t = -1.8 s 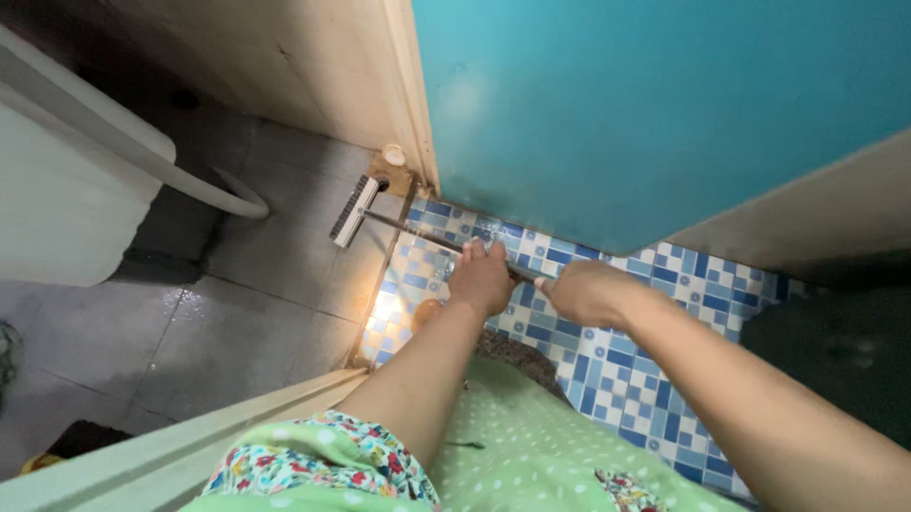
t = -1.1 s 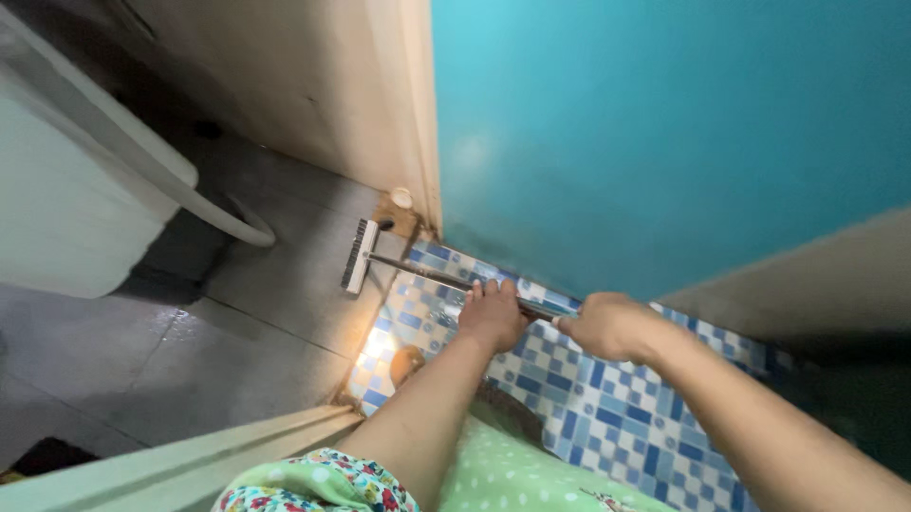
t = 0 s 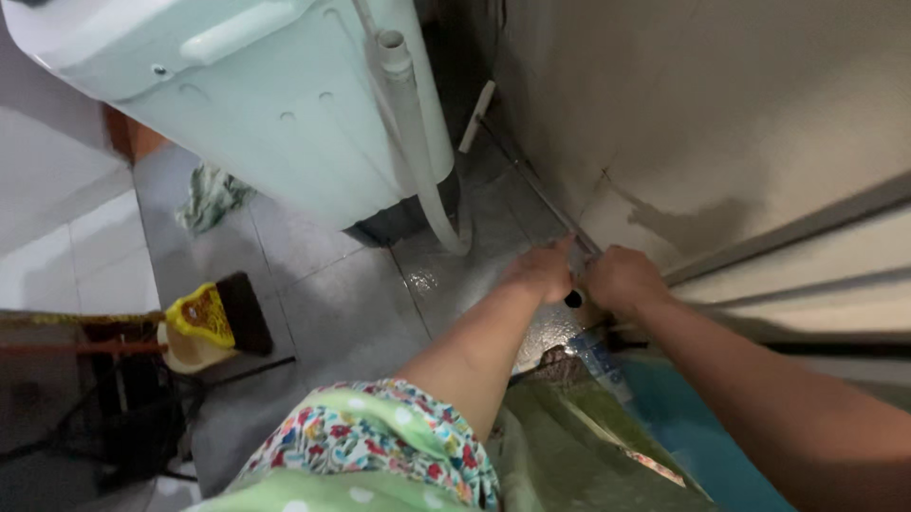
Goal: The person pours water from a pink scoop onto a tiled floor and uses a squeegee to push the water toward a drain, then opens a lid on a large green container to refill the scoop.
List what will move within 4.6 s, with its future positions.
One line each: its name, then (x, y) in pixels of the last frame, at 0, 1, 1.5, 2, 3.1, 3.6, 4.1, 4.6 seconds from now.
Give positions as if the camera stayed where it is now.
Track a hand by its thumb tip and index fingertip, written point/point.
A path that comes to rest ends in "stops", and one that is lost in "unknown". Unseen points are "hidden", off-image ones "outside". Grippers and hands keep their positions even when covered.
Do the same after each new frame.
long-handled floor squeegee: (534, 185) (554, 252) (550, 270) (549, 299) (573, 494) (562, 489) outside (538, 448)
left hand: (572, 287)/(565, 231) (617, 356)/(624, 319) (605, 346)/(613, 340) (590, 384)/(596, 358) outside outside outside outside/(613, 508)
right hand: (586, 276)/(603, 280) (654, 398)/(662, 405) (623, 382)/(648, 428) (601, 422)/(619, 461) outside outside outside outside

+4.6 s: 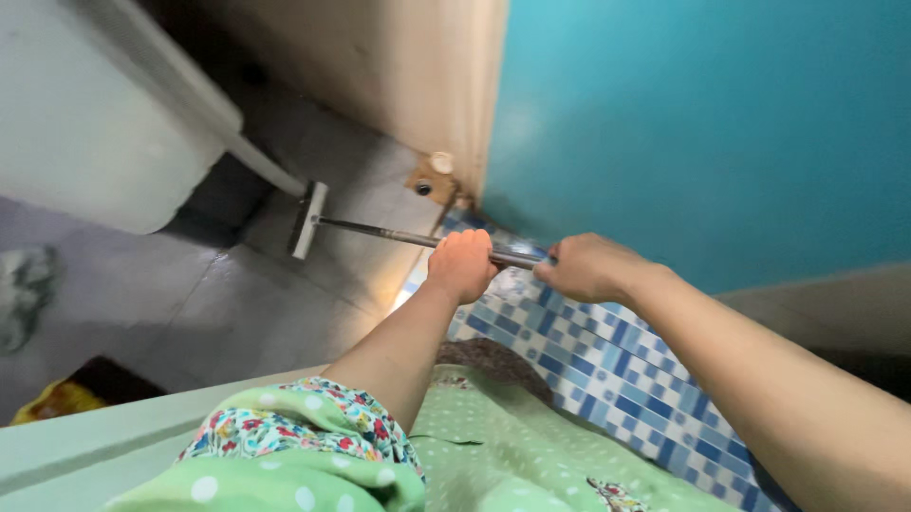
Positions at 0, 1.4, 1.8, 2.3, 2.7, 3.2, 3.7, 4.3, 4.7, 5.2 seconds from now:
long-handled floor squeegee: (394, 235) (487, 273) (384, 275) (340, 261) (480, 274) (472, 248) (344, 202) (429, 231) (530, 292) (401, 270)
left hand: (502, 268)/(482, 254) (615, 323)/(585, 295) (493, 293)/(475, 278) (418, 282)/(410, 276) (561, 301)/(559, 298) (573, 274)/(556, 262) (425, 243)/(412, 221) (503, 284)/(499, 266) (605, 349)/(595, 332) (497, 295)/(480, 284)
right hand: (540, 269)/(558, 275) (658, 326)/(663, 321) (540, 288)/(536, 276) (449, 269)/(448, 267) (640, 315)/(633, 303) (650, 280)/(647, 274) (435, 229)/(441, 224) (543, 291)/(552, 289) (681, 387)/(684, 383) (557, 306)/(557, 297)

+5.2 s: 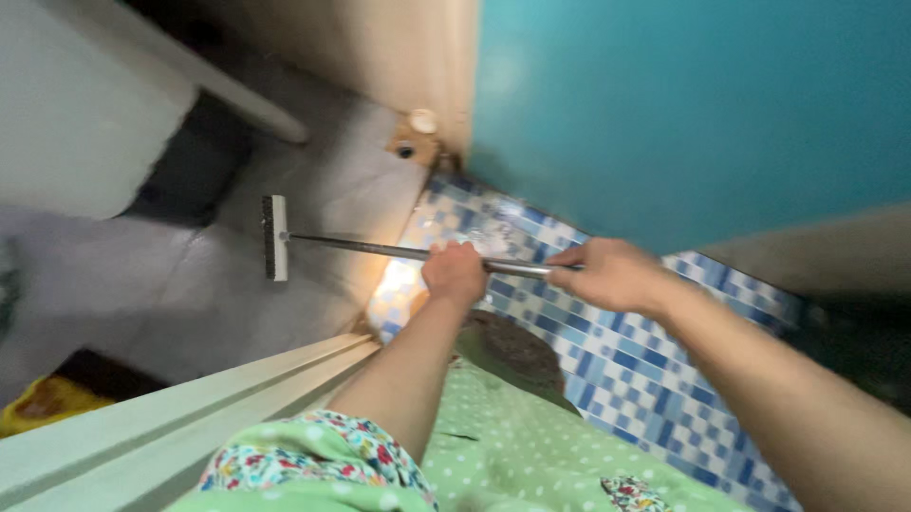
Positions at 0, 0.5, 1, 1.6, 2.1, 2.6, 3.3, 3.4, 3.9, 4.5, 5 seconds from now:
long-handled floor squeegee: (384, 250) (246, 247) (408, 236) (429, 200) (150, 269) (184, 233) (421, 213) (447, 205) (290, 229) (152, 278) (311, 229)
left hand: (488, 270)/(469, 259) (343, 253)/(313, 241) (499, 248)/(485, 228) (522, 192)/(507, 189) (269, 242)/(246, 248) (299, 220)/(271, 218) (532, 210)/(491, 200) (563, 199)/(518, 186) (396, 212)/(363, 205) (253, 253)/(222, 258) (404, 200)/(369, 197)
right hand: (553, 281)/(552, 270) (330, 228)/(331, 229) (557, 228)/(558, 220) (613, 155)/(602, 150) (264, 201)/(264, 199) (265, 200)/(281, 208) (568, 193)/(565, 191) (596, 180)/(590, 178) (415, 185)/(416, 180) (224, 236)/(241, 239) (418, 175)/(428, 176)

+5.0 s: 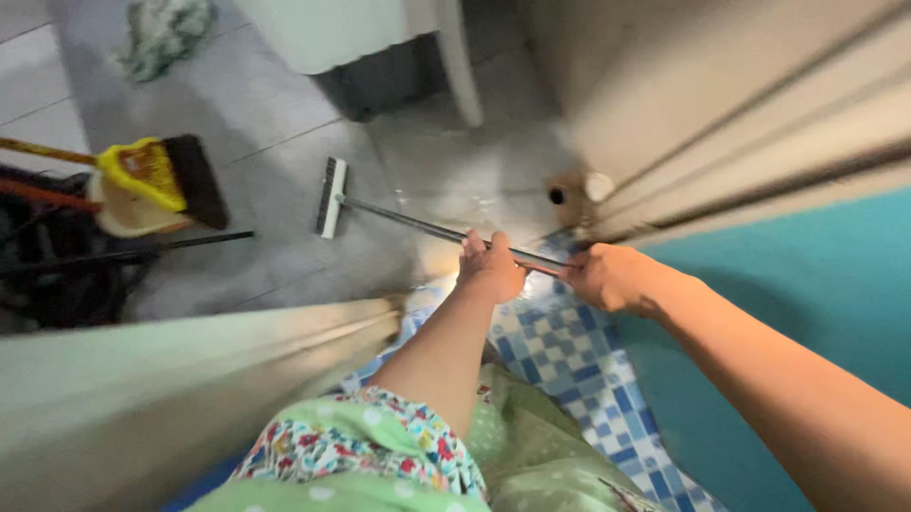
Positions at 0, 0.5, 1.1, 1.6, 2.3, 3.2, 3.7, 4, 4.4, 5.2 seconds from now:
long-handled floor squeegee: (434, 229) (498, 255) (297, 284) (504, 252) (443, 192) (575, 380) (559, 371) (516, 309) (588, 403) outside
left hand: (527, 269)/(500, 237) (613, 274)/(580, 244) (390, 288)/(377, 282) (596, 252)/(595, 232) (519, 225)/(514, 209) (619, 459)/(626, 447) (613, 451)/(615, 430) (530, 390)/(533, 365) outside outside
right hand: (563, 274)/(568, 275) (690, 284)/(687, 279) (393, 266)/(396, 268) (685, 252)/(680, 241) (589, 247)/(587, 249) outside outside (580, 450)/(573, 446) outside outside

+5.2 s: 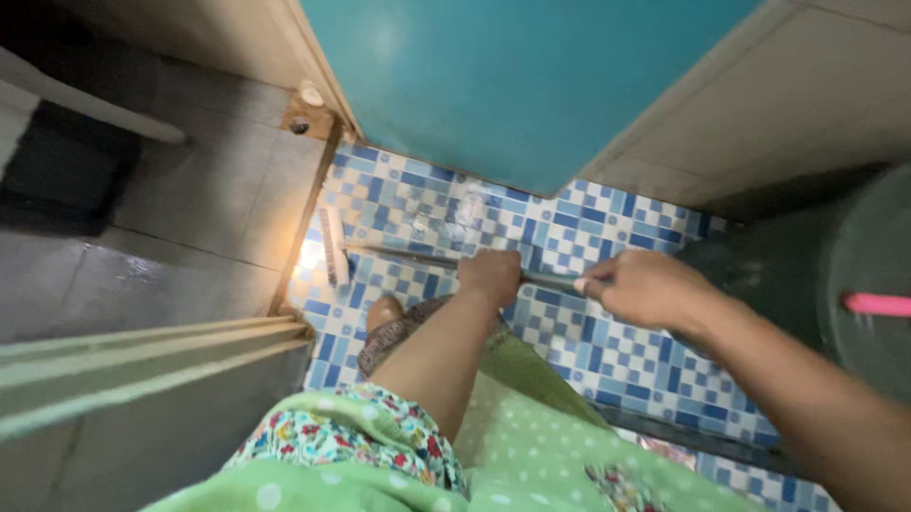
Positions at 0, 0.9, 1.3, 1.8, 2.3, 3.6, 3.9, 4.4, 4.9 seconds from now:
long-handled floor squeegee: (433, 260) (385, 312) (515, 325) (561, 332) (493, 339) (438, 211) (566, 252) (532, 233) (452, 183)
left hand: (517, 281)/(507, 269) (459, 354)/(449, 331) (585, 349)/(571, 332) (695, 357)/(657, 344) (565, 369)/(557, 353) (507, 249)/(505, 237) (631, 297)/(635, 291) (636, 279)/(617, 272) (518, 247)/(510, 245)
right hand: (579, 286)/(584, 282) (487, 354)/(495, 360) (660, 375)/(643, 366) (774, 358)/(769, 361) (624, 387)/(603, 373) (548, 235)/(545, 240) (705, 307)/(695, 307) (692, 281)/(685, 279) (545, 227)/(543, 230)

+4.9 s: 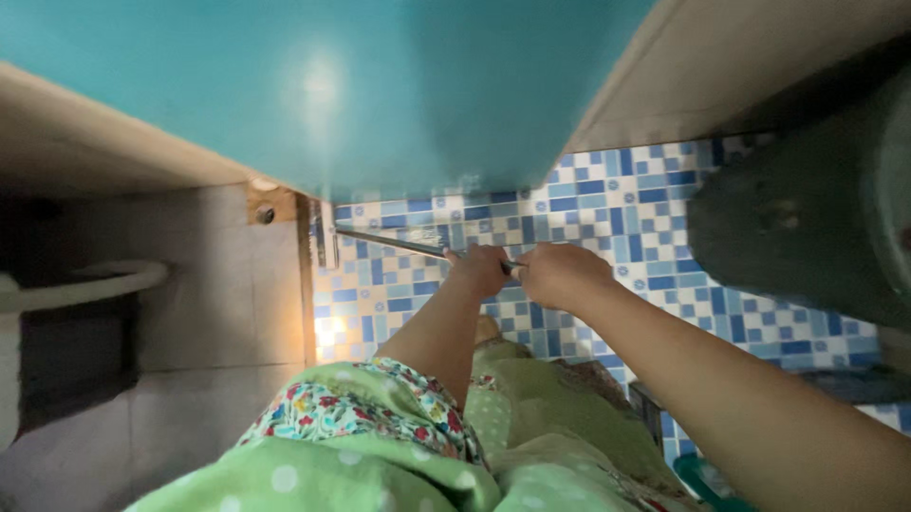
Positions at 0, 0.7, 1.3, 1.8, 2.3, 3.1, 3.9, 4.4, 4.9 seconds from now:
long-handled floor squeegee: (413, 246) (801, 321) (616, 346) (776, 353) (399, 490) outside hidden hidden hidden
left hand: (511, 278)/(502, 275) outside (702, 372)/(684, 364) outside (350, 442)/(331, 438) outside (475, 318)/(455, 322) (727, 228)/(686, 209) (830, 186)/(787, 174)
right hand: (519, 274)/(522, 270) outside (779, 408)/(774, 404) outside (577, 398)/(560, 350) (548, 447)/(534, 408) (752, 352)/(760, 291) (862, 296)/(866, 275) (836, 302)/(874, 311)

